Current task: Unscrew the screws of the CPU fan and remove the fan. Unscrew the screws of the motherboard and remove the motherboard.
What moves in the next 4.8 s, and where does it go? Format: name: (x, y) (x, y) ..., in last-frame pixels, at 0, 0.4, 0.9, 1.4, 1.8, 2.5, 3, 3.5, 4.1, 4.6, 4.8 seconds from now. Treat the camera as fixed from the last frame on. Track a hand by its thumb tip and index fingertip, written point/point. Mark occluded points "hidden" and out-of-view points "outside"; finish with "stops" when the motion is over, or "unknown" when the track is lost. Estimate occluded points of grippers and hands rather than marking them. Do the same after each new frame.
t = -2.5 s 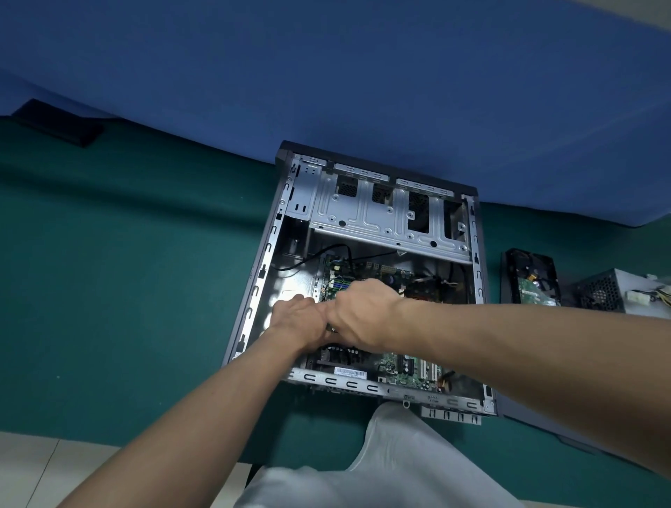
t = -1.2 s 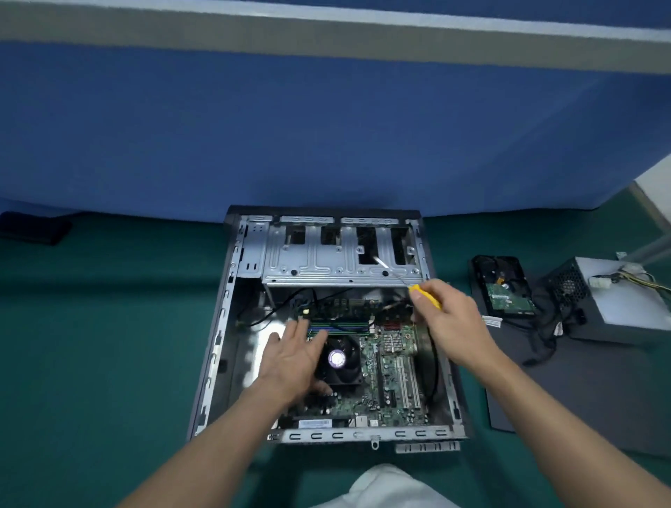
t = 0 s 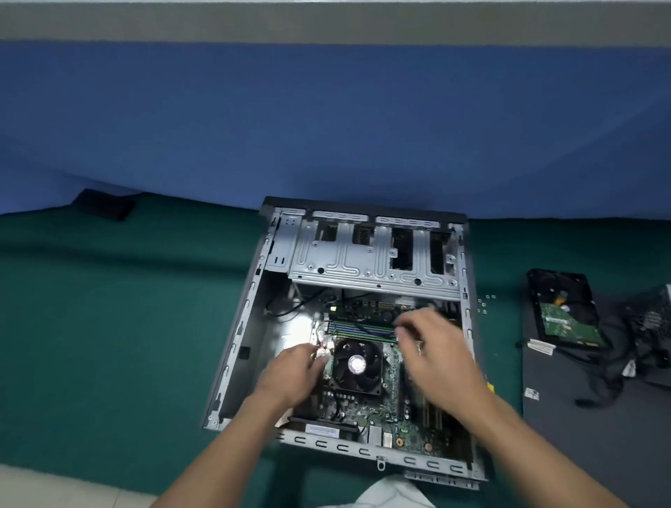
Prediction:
black CPU fan with heatsink: (356, 367) (356, 367) (356, 367) (356, 367) (356, 367) (350, 351) (511, 325) (576, 423) (611, 390) (592, 386) (594, 380)
left hand: (329, 355)/(320, 347) (300, 392)/(318, 357) (302, 394)/(317, 353) (300, 396)/(318, 360) (303, 397)/(319, 354) (302, 389)/(311, 388) (470, 358)/(453, 310) (491, 369)/(478, 319) stops
right hand: (397, 329)/(392, 320) (312, 332)/(313, 325) (321, 336)/(324, 340) (320, 340)/(322, 345) (318, 328)/(326, 334) (345, 384)/(342, 306) (488, 353)/(526, 273) (559, 436)/(609, 412) (586, 398)/(647, 387) (566, 395)/(629, 376) (564, 386)/(631, 371)

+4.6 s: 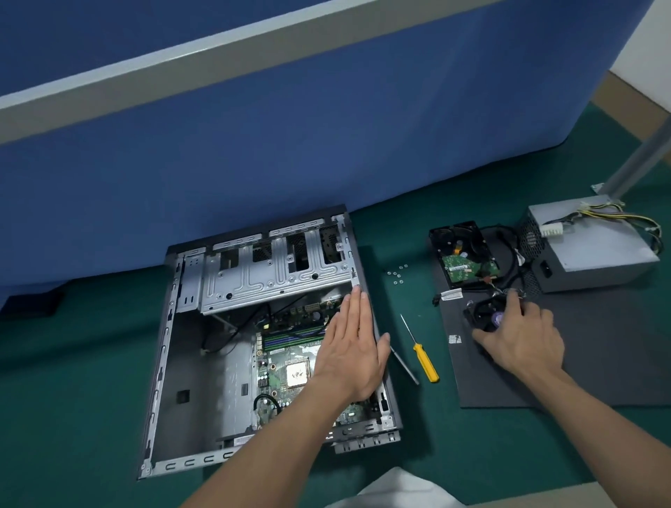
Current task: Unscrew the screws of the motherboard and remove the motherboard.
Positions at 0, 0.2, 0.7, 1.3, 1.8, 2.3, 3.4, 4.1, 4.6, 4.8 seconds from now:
long black cable with brown connector: hidden hidden hidden (350, 332) (352, 333) (348, 334) (344, 332) (290, 337) (333, 357) (320, 355)
left hand: (384, 330)/(361, 291) (386, 332)/(362, 292) (328, 371)/(332, 358) (370, 388)/(370, 388) (381, 373)/(384, 381) (374, 379)/(371, 387) (369, 385)/(366, 392) (281, 360)/(285, 351) (324, 382)/(334, 372) (329, 329)/(334, 318)
right hand: (474, 330)/(517, 294) (471, 323)/(518, 290) (348, 315)/(371, 299) (372, 334)/(377, 353) (371, 332)/(379, 349) (370, 332)/(379, 351) (370, 331)/(381, 350) (368, 329)/(375, 354) (360, 302)/(374, 307) (351, 284)/(365, 303)

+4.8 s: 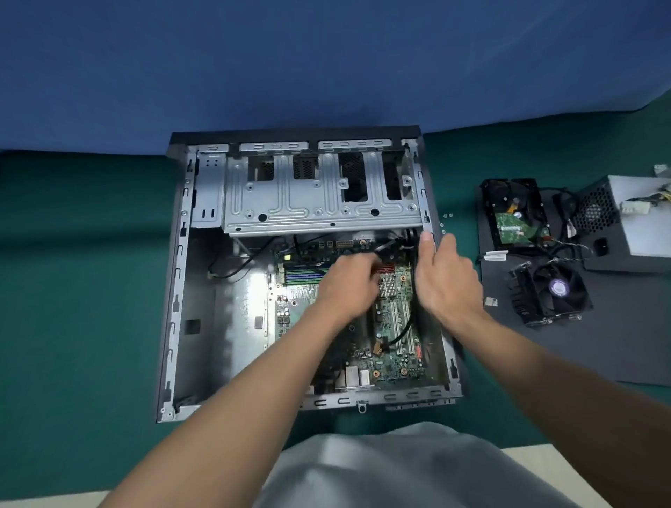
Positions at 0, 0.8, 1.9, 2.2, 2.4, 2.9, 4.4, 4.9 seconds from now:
black cable with yellow connector: (386, 248) (390, 246) (389, 246) (357, 254) (366, 253) (388, 252) (390, 287) (390, 287)
black cable with black connector: hidden (321, 269) (321, 269) (311, 269) (304, 268) hidden hidden (298, 292)
left hand: (376, 275)/(380, 263) (397, 261)/(406, 259) (383, 265)/(382, 260) (338, 267)/(338, 260) (287, 288)/(287, 276) (369, 259)/(374, 259) (393, 252)/(391, 250) (377, 259)/(371, 262)

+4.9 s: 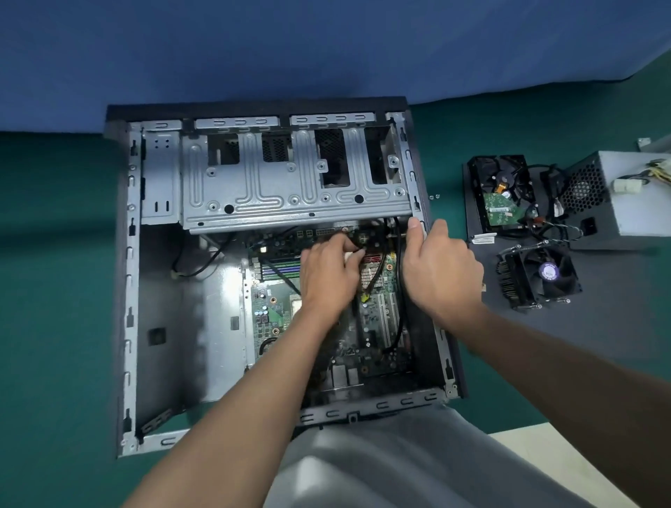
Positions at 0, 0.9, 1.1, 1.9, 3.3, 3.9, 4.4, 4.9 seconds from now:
black cable with black connector: (283, 277) (283, 277) (283, 277) (283, 277) (283, 277) (283, 277) (266, 282) (297, 279)
left hand: (362, 249)/(355, 253) (284, 328)/(275, 354) (279, 323)/(271, 366) (264, 332)/(263, 373) (160, 312)/(105, 267) (158, 323)/(107, 270) (158, 322)/(106, 271) (157, 319)/(100, 270)
right hand: (417, 218)/(429, 239) (350, 359)/(353, 353) (343, 356)/(350, 344) (351, 334)/(363, 346) (242, 340)/(241, 321) (281, 371)/(299, 382) (264, 302)/(261, 288) (254, 246)/(266, 251)

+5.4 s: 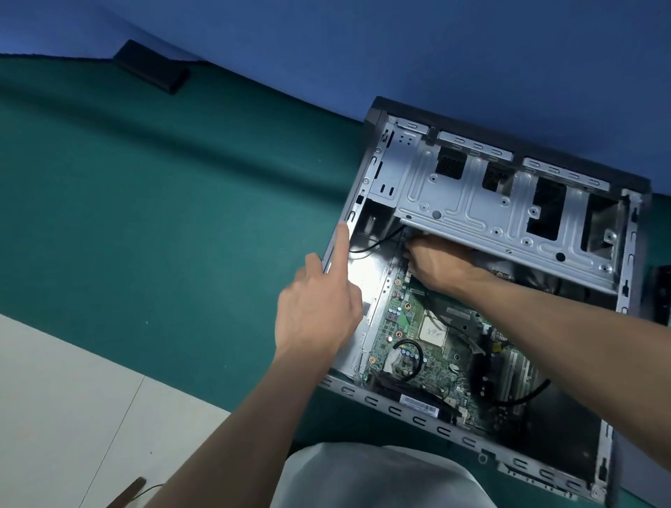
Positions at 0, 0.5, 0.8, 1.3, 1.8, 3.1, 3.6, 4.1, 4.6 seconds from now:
thin silver screwdriver: hidden hidden hidden hidden (561, 380) (458, 264) hidden hidden hidden
black cable with black connector: (425, 293) (437, 264) (496, 273) (642, 334) hidden hidden hidden hidden hidden
left hand: (345, 278)/(334, 220) (344, 278)/(333, 220) (343, 278)/(334, 220) (443, 285)/(458, 224) (554, 299)/(539, 244) (369, 245)/(370, 181) (348, 262)/(369, 187) stops
right hand: (414, 254)/(418, 269) (430, 266)/(432, 271) (480, 321)/(475, 313) (541, 340)/(535, 336) (577, 392)/(570, 388) (452, 253)/(453, 258) (437, 250)/(432, 268) (436, 249)/(434, 264) (429, 244)/(425, 257)

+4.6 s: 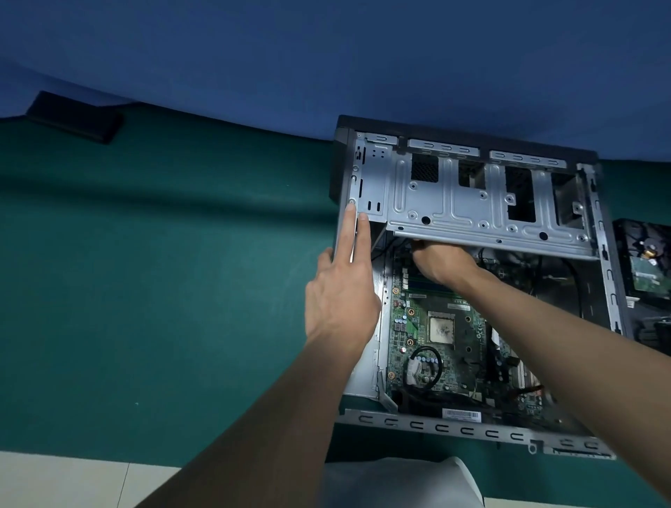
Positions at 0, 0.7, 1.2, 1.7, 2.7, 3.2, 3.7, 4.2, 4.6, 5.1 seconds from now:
right hand: (417, 247)/(416, 260) (425, 255)/(419, 247) (418, 246)/(421, 255) (408, 239)/(411, 252) (416, 248)/(415, 246) (413, 246)/(412, 242) (415, 234)/(416, 254) (414, 233)/(416, 251) (418, 231)/(418, 246) (416, 229)/(419, 245)

